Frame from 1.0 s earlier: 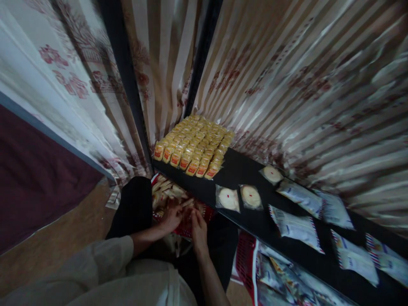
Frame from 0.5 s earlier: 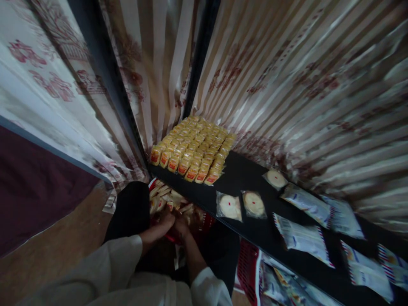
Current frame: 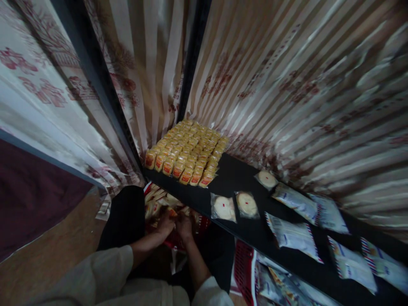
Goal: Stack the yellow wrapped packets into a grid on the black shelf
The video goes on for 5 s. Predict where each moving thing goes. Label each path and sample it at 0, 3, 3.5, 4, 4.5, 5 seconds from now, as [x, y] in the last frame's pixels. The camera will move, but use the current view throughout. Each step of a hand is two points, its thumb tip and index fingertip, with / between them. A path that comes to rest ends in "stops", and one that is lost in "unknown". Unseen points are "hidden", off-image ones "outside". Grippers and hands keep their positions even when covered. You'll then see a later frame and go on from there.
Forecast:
yellow wrapped packet: [173, 213] [232, 145] [226, 145] stops
left hand: [174, 217]/[177, 212] [233, 151]/[236, 151] [221, 196]/[218, 184] [219, 182]/[222, 179] [208, 204]/[214, 198] [203, 206]/[213, 193]
right hand: [176, 217]/[174, 213] [230, 151]/[232, 148] [217, 182]/[217, 176] [233, 191]/[232, 185] [220, 181]/[222, 174] [216, 177]/[213, 172]

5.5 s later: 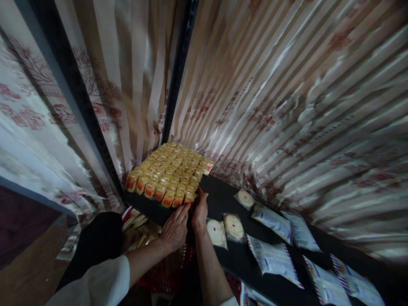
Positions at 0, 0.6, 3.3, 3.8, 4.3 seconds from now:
yellow wrapped packet: hidden hidden [156, 249] [163, 253] [193, 233]
left hand: [183, 224]/[191, 209] [183, 224]/[191, 207] [146, 259]/[149, 247] [157, 258]/[158, 251] [185, 240]/[187, 231]
right hand: [207, 192]/[198, 186] [210, 184]/[200, 176] [160, 247]/[159, 246] unknown

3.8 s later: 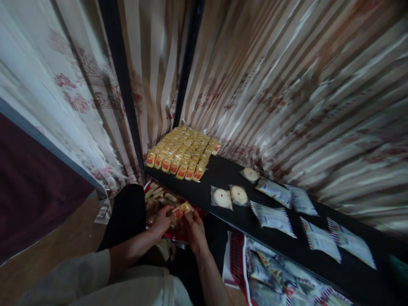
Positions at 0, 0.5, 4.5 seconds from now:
yellow wrapped packet: [182, 210] [206, 194] [214, 151]
left hand: [178, 212]/[177, 209] [199, 199]/[200, 194] [175, 222]/[175, 221]

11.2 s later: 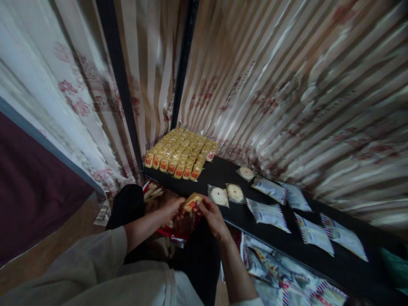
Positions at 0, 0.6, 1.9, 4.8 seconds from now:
yellow wrapped packet: [193, 202] [217, 189] [213, 155] [210, 156]
left hand: [185, 199]/[188, 207] [214, 189]/[211, 190] [216, 166]/[212, 159] unknown
right hand: [197, 202]/[194, 196] [222, 191]/[221, 187] [213, 158]/[214, 156] unknown

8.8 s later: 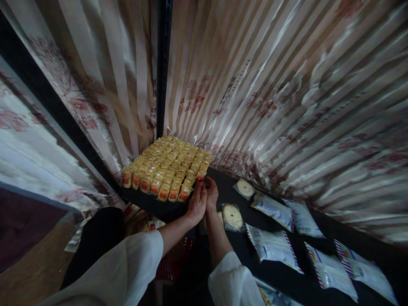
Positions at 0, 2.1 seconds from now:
left hand: [205, 190]/[205, 182] [158, 234]/[159, 234]

